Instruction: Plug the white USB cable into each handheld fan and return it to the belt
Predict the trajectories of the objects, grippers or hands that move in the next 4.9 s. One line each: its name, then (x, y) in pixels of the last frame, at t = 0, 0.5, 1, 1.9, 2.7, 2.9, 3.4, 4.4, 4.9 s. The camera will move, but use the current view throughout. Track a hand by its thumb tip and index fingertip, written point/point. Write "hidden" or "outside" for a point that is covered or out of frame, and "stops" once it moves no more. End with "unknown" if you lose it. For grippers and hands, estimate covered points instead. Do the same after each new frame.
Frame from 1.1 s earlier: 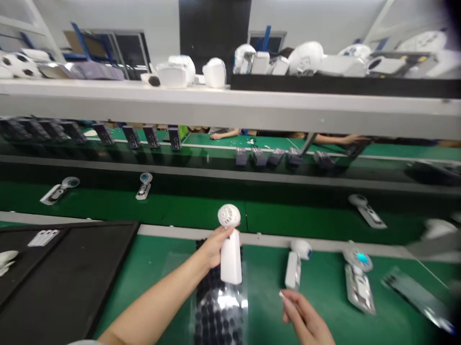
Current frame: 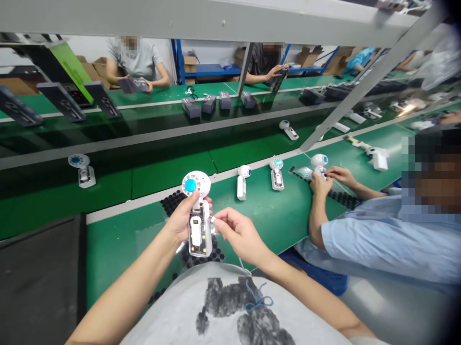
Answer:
white USB cable: (215, 220) (214, 226) (213, 224) (234, 201) (229, 220) (228, 223) (230, 220) hidden hidden
white handheld fan: (199, 213) (201, 215) (203, 218) (221, 191) (220, 210) (217, 213) (217, 210) (224, 187) (226, 181)
white handheld fan: (84, 171) (84, 171) (84, 171) (84, 171) (84, 171) (84, 171) (84, 171) (84, 171) (156, 143)
left hand: (200, 188)/(208, 200) (212, 198)/(212, 205) (215, 204)/(210, 208) (228, 181)/(227, 184) (234, 200)/(230, 199) (232, 202)/(228, 201) (229, 201)/(225, 198) unknown
right hand: (216, 221)/(214, 225) (215, 227)/(216, 232) (219, 226)/(220, 232) (237, 200)/(236, 204) (230, 220)/(232, 226) (227, 222)/(230, 228) (229, 219)/(235, 233) (283, 159)/(278, 159) (311, 150)/(302, 159)

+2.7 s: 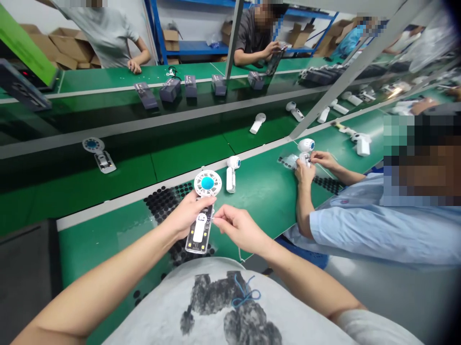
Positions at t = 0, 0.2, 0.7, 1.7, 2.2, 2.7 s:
white handheld fan: (203, 211) (200, 215) (198, 213) (210, 183) (213, 175) (213, 175)
white handheld fan: (100, 155) (100, 155) (100, 155) (100, 155) (125, 130) (143, 137)
right hand: (215, 220)/(217, 226) (212, 222)/(215, 228) (213, 220)/(221, 234) (272, 149)/(266, 149) (300, 139)/(291, 148) (287, 132)/(274, 120)

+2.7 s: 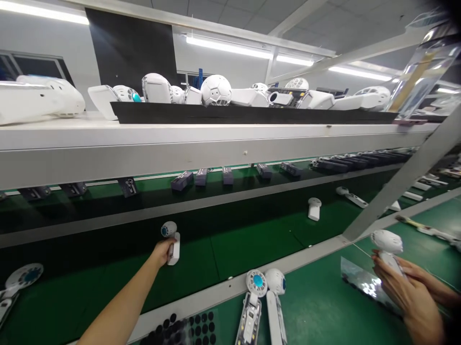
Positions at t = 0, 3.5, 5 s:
white handheld fan: (172, 242) (281, 319) (281, 319)

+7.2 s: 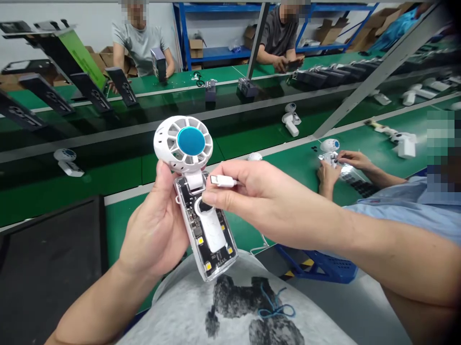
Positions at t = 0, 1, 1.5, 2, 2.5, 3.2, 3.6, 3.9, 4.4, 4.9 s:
white USB cable: (224, 181) (219, 185) (218, 184) (218, 188) (215, 190) (215, 187) (214, 190) (211, 188) (211, 187) (216, 188)
left hand: (164, 163)/(205, 155) (167, 162)/(204, 151) (166, 163)/(205, 156) (165, 160)/(195, 146) (168, 162)/(204, 150) (167, 161)/(205, 159) (170, 162)/(208, 159) (178, 167)/(215, 164) (177, 168)/(214, 164) (173, 169)/(205, 166)
right hand: (204, 194)/(207, 207) (202, 195)/(216, 208) (200, 195)/(209, 210) (200, 196)/(214, 214) (199, 196)/(212, 209) (198, 196)/(213, 210) (199, 196)/(211, 211) (198, 195)/(209, 210) (201, 197)/(207, 209) (201, 199)/(211, 207)

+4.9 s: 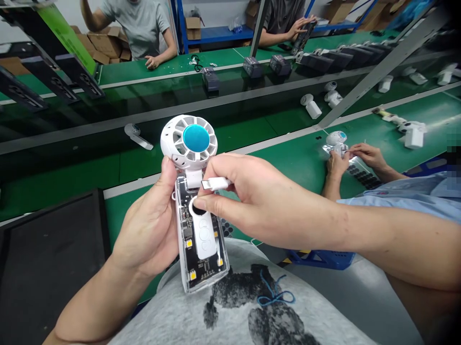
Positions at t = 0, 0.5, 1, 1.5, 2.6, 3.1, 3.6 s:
white USB cable: (217, 183) (271, 249) (269, 232) (268, 191) (259, 181) (261, 175) (243, 171)
white handheld fan: (197, 201) (198, 199) (197, 205) (198, 191) (222, 122) stops
white handheld fan: (138, 136) (138, 136) (138, 136) (138, 136) (138, 136) (208, 92) (222, 166)
left hand: (169, 163)/(204, 159) (167, 160)/(210, 163) (177, 159)/(215, 170) (162, 153)/(211, 160) (209, 121)/(198, 119) (186, 123)/(189, 124) (233, 145)/(235, 155)
right hand: (200, 196)/(211, 204) (221, 238)/(195, 205) (217, 232)/(214, 193) (217, 179)/(211, 158) (261, 176)/(250, 188) (260, 171)/(254, 179) (245, 169)/(245, 176)

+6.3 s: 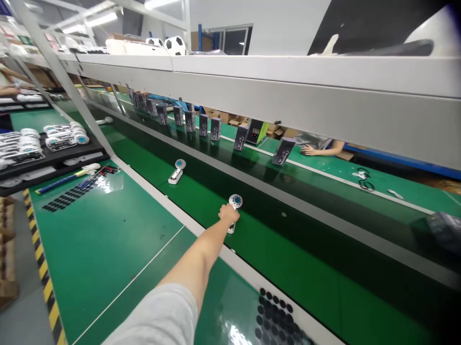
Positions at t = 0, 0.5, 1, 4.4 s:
white handheld fan: (233, 213) outside hidden hidden
white handheld fan: (176, 172) (176, 172) (176, 172) outside
left hand: (239, 209)/(234, 206) outside/(314, 333) unknown

